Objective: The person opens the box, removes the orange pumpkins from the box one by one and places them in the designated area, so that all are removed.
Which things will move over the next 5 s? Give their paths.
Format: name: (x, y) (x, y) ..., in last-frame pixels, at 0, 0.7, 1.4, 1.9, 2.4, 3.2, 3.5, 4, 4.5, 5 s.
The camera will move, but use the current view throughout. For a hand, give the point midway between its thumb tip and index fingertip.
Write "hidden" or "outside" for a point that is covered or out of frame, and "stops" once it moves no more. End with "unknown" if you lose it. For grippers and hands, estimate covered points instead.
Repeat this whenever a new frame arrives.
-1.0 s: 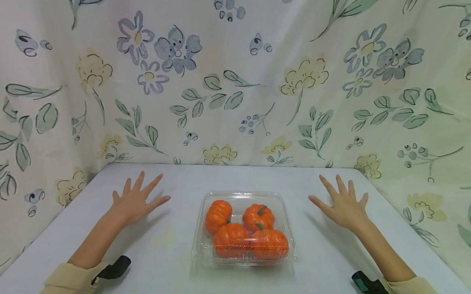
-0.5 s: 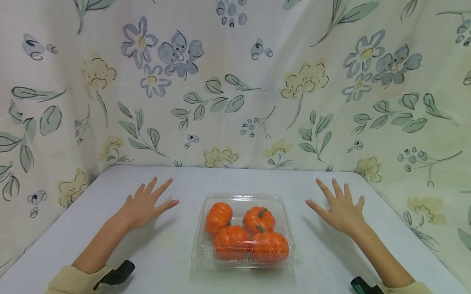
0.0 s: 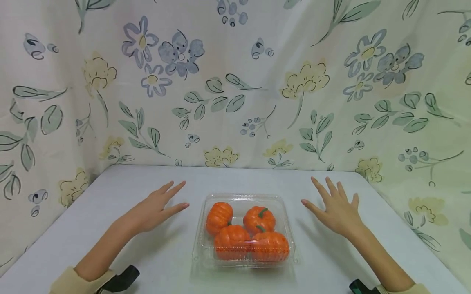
left hand: (185, 195) (196, 204) (193, 223) (192, 238) (193, 248) (194, 251) stops
right hand: (307, 191) (294, 195) (265, 202) (242, 219) (225, 232) (216, 243) stops

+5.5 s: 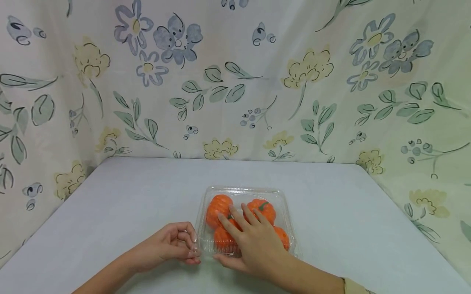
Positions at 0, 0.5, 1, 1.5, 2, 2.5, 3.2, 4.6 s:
left hand: (191, 251) (191, 249) (191, 244) (192, 234) (191, 225) (194, 222) (211, 219) (276, 238)
right hand: (216, 237) (215, 238) (219, 230) (231, 228) (252, 222) (273, 217) (292, 208) (292, 223)

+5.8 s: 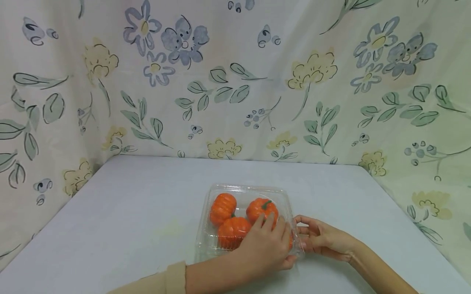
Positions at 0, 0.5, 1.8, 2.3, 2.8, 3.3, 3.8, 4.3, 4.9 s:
left hand: (292, 242) (292, 241) (290, 239) (291, 239) (285, 238) (265, 230) (239, 218) (227, 208) (203, 183)
right hand: (296, 236) (297, 236) (296, 237) (295, 235) (294, 231) (293, 218) (292, 209) (292, 205) (291, 201)

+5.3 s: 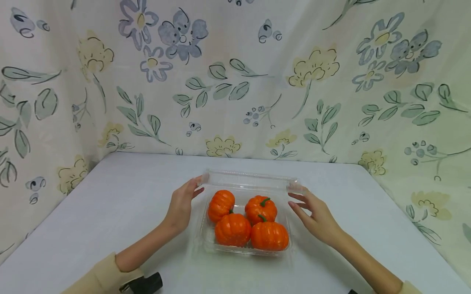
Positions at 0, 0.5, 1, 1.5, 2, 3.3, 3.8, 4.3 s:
left hand: (200, 179) (203, 170) (201, 171) (201, 171) (200, 174) (203, 194) (202, 200) (202, 202)
right hand: (290, 198) (284, 185) (284, 185) (283, 187) (283, 188) (281, 190) (271, 199) (264, 207)

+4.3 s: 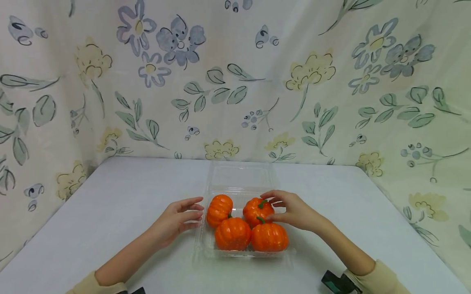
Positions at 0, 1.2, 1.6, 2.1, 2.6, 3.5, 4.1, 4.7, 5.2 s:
small orange pumpkin: (258, 212) (259, 213) (258, 213) (258, 208) (261, 202) (274, 193) (279, 191) stops
right hand: (263, 210) (263, 205) (264, 205) (264, 199) (267, 194) (280, 184) stops

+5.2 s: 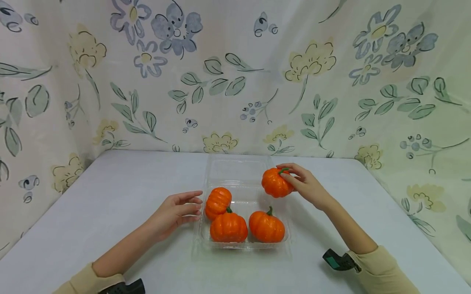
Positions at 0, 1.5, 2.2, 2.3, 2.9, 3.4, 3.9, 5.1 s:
small orange pumpkin: (277, 182) (278, 181) (284, 175) (286, 174) (296, 169) (298, 171) (297, 177) (297, 179)
right hand: (280, 173) (280, 179) (287, 173) (289, 172) (299, 167) (301, 170) (300, 175) (302, 176)

